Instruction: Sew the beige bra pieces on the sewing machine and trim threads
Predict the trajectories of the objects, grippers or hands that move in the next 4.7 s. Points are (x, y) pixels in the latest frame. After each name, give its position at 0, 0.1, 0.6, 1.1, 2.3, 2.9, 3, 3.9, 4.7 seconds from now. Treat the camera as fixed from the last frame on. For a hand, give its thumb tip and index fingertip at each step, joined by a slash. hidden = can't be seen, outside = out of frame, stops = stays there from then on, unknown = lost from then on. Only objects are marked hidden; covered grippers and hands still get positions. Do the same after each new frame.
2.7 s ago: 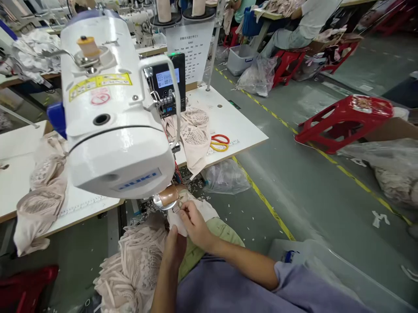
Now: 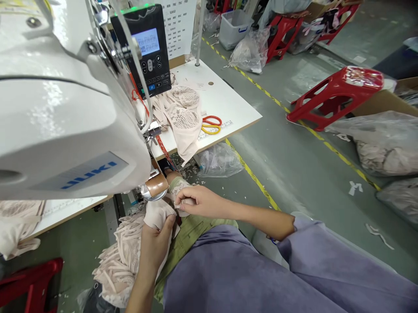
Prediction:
beige lace bra: (161, 217) (161, 217) (164, 216) (163, 220) (140, 229) (143, 220) (145, 219) (143, 204) (141, 205)
left hand: (173, 214)/(173, 214) (173, 214)/(173, 208) (176, 214)/(176, 211) (176, 211)/(173, 215) (76, 290)/(88, 217) (158, 208)/(158, 193) (156, 208)/(157, 191) (163, 204)/(157, 185) (159, 209)/(156, 188)
right hand: (183, 206)/(178, 205) (184, 207)/(181, 204) (182, 210)/(179, 206) (179, 215)/(180, 212) (166, 206)/(160, 207) (159, 187)/(171, 181) (159, 186)/(171, 181) (165, 181)/(160, 179) (158, 164)/(153, 152)

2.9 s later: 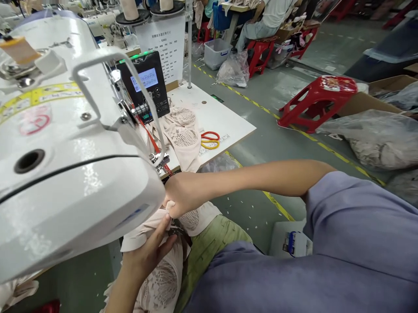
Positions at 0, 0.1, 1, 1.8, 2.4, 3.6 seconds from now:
beige lace bra: (157, 252) (158, 250) (155, 234) (152, 234) (151, 239) (153, 234)
left hand: (169, 234)/(169, 218) (167, 234)/(167, 216) (175, 230)/(167, 210) (170, 236)/(166, 213) (171, 227)/(158, 208) (167, 231)/(150, 213)
right hand: (171, 213)/(183, 207) (171, 212)/(182, 206) (176, 206)/(170, 204) (167, 188)/(160, 176) (158, 185)/(148, 182) (151, 186)/(141, 176)

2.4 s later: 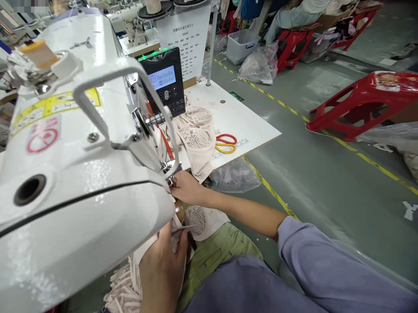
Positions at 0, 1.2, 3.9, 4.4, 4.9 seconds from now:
beige lace bra: (157, 242) (158, 237) hidden (172, 268) (177, 273)
red and yellow scissors: (223, 143) (223, 143) (223, 143) (242, 154) (228, 262)
left hand: (177, 231)/(165, 211) (173, 235)/(157, 215) unknown
right hand: (167, 188)/(158, 183) (161, 187)/(151, 177) (228, 154)/(221, 151) (248, 162)/(248, 156) (243, 284)/(217, 248)

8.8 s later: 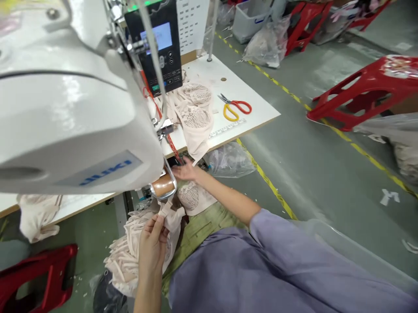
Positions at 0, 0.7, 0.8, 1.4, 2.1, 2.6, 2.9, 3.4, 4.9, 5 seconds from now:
beige lace bra: (170, 226) (166, 232) (167, 231) (166, 234) (169, 229) (174, 226) (174, 226) (176, 224) (193, 218) (193, 218)
thread snips on red cord: (181, 161) (245, 178) (238, 178) (177, 224) (180, 223) (180, 219) (179, 219) (184, 208) hidden hidden
left hand: (163, 217)/(162, 219) (157, 222)/(158, 221) (158, 222)/(159, 220) (162, 224)/(164, 222) (167, 223)/(168, 223) (171, 225)/(173, 226) (173, 225)/(173, 226) (169, 222)/(170, 226) (181, 211)/(177, 207) (180, 212)/(176, 208)
right hand: (168, 167)/(170, 170) (233, 167)/(232, 171) (231, 173)/(231, 177) (176, 226)/(178, 229) (178, 224)/(185, 230) (178, 222)/(176, 217) (177, 221)/(174, 216) (183, 216)/(187, 217) (185, 205)/(188, 204) (186, 204)/(190, 203)

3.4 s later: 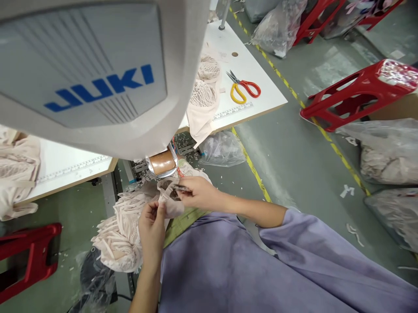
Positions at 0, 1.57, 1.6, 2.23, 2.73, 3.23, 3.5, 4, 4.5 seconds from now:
beige lace bra: (172, 204) (192, 198) (192, 198) (175, 218) (137, 185) (140, 182) (138, 183) (135, 180) (132, 176)
left hand: (165, 202)/(164, 205) (179, 191)/(174, 187) (178, 192)/(172, 188) unknown
right hand: (180, 196)/(184, 197) (186, 184)/(188, 183) (187, 182)/(191, 182) (203, 202)/(185, 199) (164, 158)/(168, 156) (162, 137)/(164, 136) (158, 137)/(162, 140) (168, 24)/outside outside

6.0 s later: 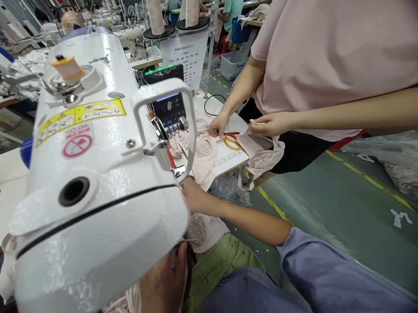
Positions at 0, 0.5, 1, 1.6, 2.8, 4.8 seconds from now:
beige lace bra: (163, 265) (174, 248) (168, 244) (158, 251) (189, 285) hidden
left hand: (179, 243)/(170, 222) (180, 243)/(171, 222) (179, 241)/(171, 221) (178, 245)/(165, 223) (196, 255)/(201, 276) unknown

